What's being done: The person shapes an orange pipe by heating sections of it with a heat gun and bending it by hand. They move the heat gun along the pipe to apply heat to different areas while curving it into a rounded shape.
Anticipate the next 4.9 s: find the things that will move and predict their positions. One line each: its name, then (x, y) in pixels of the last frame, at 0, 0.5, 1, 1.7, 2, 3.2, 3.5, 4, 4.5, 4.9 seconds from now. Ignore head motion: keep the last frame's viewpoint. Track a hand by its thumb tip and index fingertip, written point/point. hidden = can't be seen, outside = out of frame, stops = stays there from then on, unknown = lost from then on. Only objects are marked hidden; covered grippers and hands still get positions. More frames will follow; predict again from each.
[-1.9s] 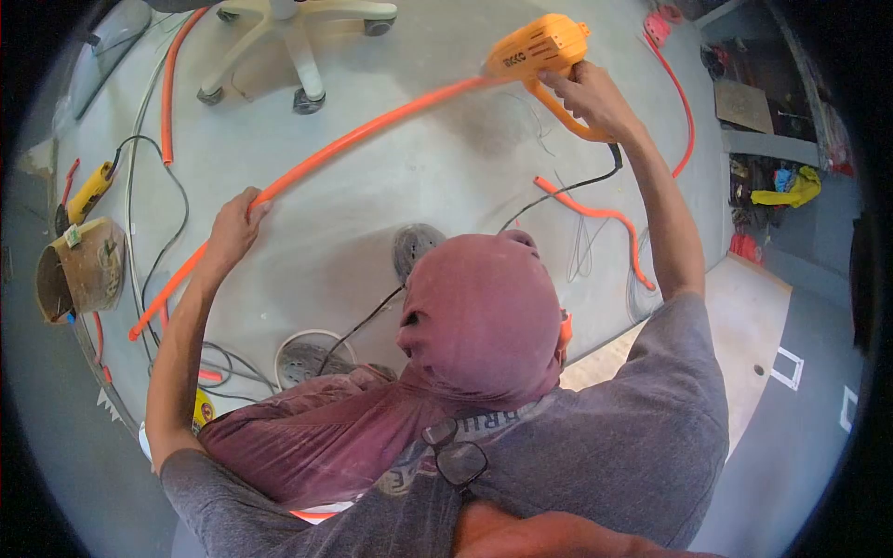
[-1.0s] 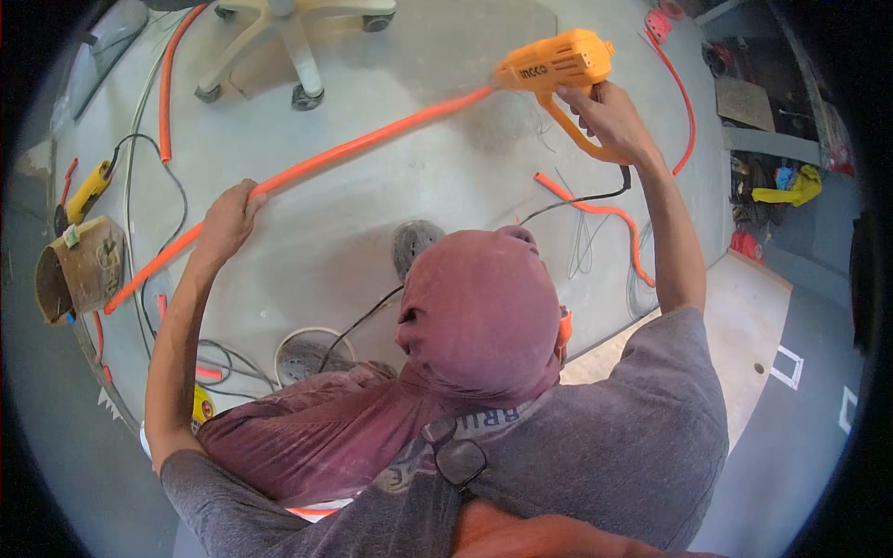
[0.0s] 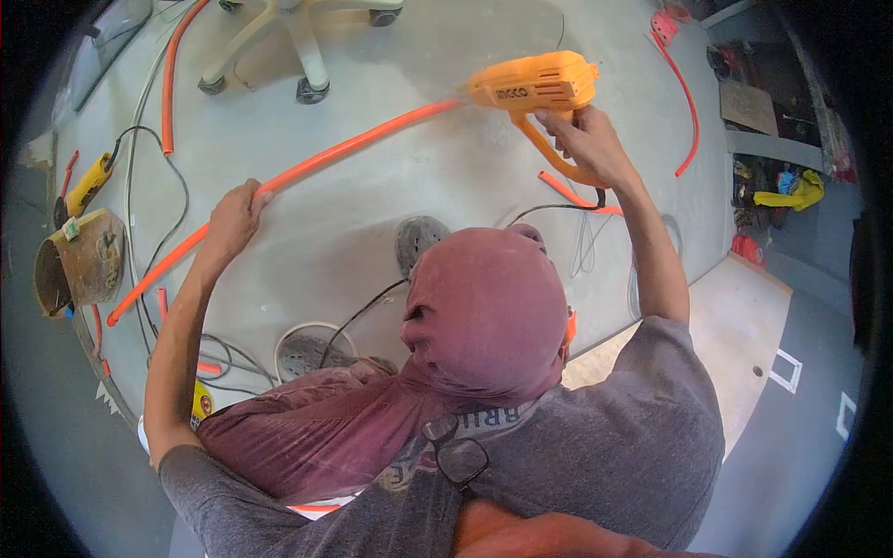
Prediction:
long orange pipe: (304, 167) (307, 169) (309, 171) (320, 171) (328, 169) (329, 168) (329, 167) (327, 169) (338, 166) (337, 168)
yellow-orange heat gun: (536, 86) (557, 95) (511, 138) (549, 109) (531, 115) (548, 101) (533, 104) (472, 129) (448, 155) (511, 121)
left hand: (269, 189)/(258, 190) (270, 192)/(258, 189) (274, 194)/(258, 191) (282, 195)/(274, 198) (292, 193)/(281, 198) (297, 197)/(283, 202) (298, 197)/(283, 200) (303, 197)/(290, 198) (315, 192)/(305, 188) (317, 188)/(308, 188)
right hand: (538, 111)/(547, 121) (556, 115)/(565, 127) (512, 163)/(516, 162) (541, 127)/(547, 137) (526, 131)/(531, 136) (541, 122)/(546, 127) (527, 121)/(533, 132) (478, 153)/(476, 144) (458, 181)/(457, 167) (508, 144)/(512, 143)

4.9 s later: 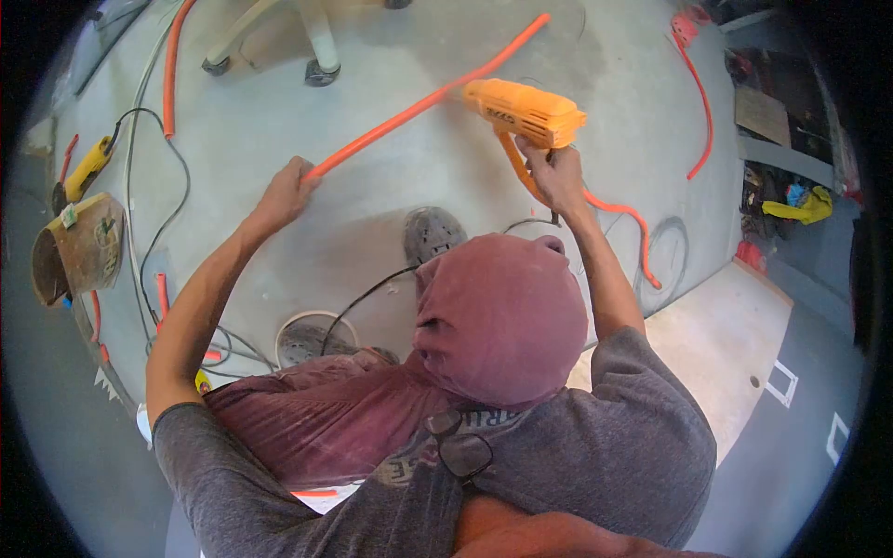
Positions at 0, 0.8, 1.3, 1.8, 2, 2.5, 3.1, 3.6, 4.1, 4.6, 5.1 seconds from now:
long orange pipe: (342, 153) (343, 155) (347, 153) (348, 148) (345, 151) (343, 151) (340, 147) (340, 144) (339, 135) (343, 130) (351, 130)
yellow-orange heat gun: (526, 113) (457, 145) (517, 107) (466, 143) (490, 122) (476, 119) (494, 110) (454, 133) (505, 95) (557, 55) (495, 97)
left hand: (320, 174)/(311, 173) (327, 174)/(313, 171) (327, 178)/(315, 171) (330, 170)/(321, 165) (328, 171)/(320, 166) (328, 169)/(319, 165) (327, 166)/(319, 158) (324, 164)/(317, 153) (320, 159)/(314, 151) (324, 154)/(316, 144) (325, 154)/(320, 145)
right hand: (522, 137)/(526, 136) (463, 174)/(465, 159) (513, 133)/(517, 131) (473, 171)/(477, 160) (494, 150)/(499, 144) (478, 147)/(484, 136) (492, 142)/(497, 135) (459, 158)/(462, 148) (505, 119)/(510, 114) (551, 68)/(558, 80) (504, 123)/(505, 112)

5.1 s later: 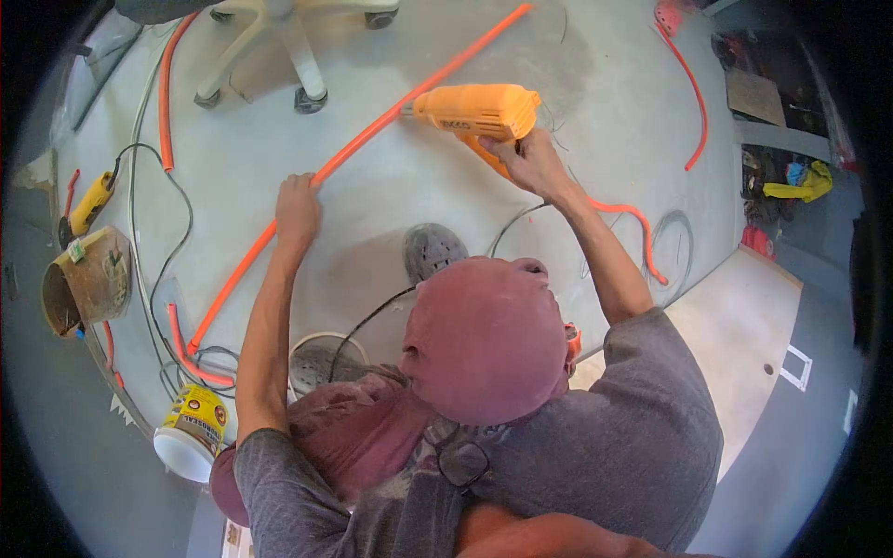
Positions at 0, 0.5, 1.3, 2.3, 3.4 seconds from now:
long orange pipe: (342, 155) (344, 160) (333, 150) stops
yellow-orange heat gun: (476, 112) (540, 70) (539, 48) (543, 34) (527, 34)
right hand: (486, 137)/(487, 125) (537, 90)/(541, 96) (534, 63)/(540, 73) (535, 42)/(539, 55) (522, 47)/(529, 58)

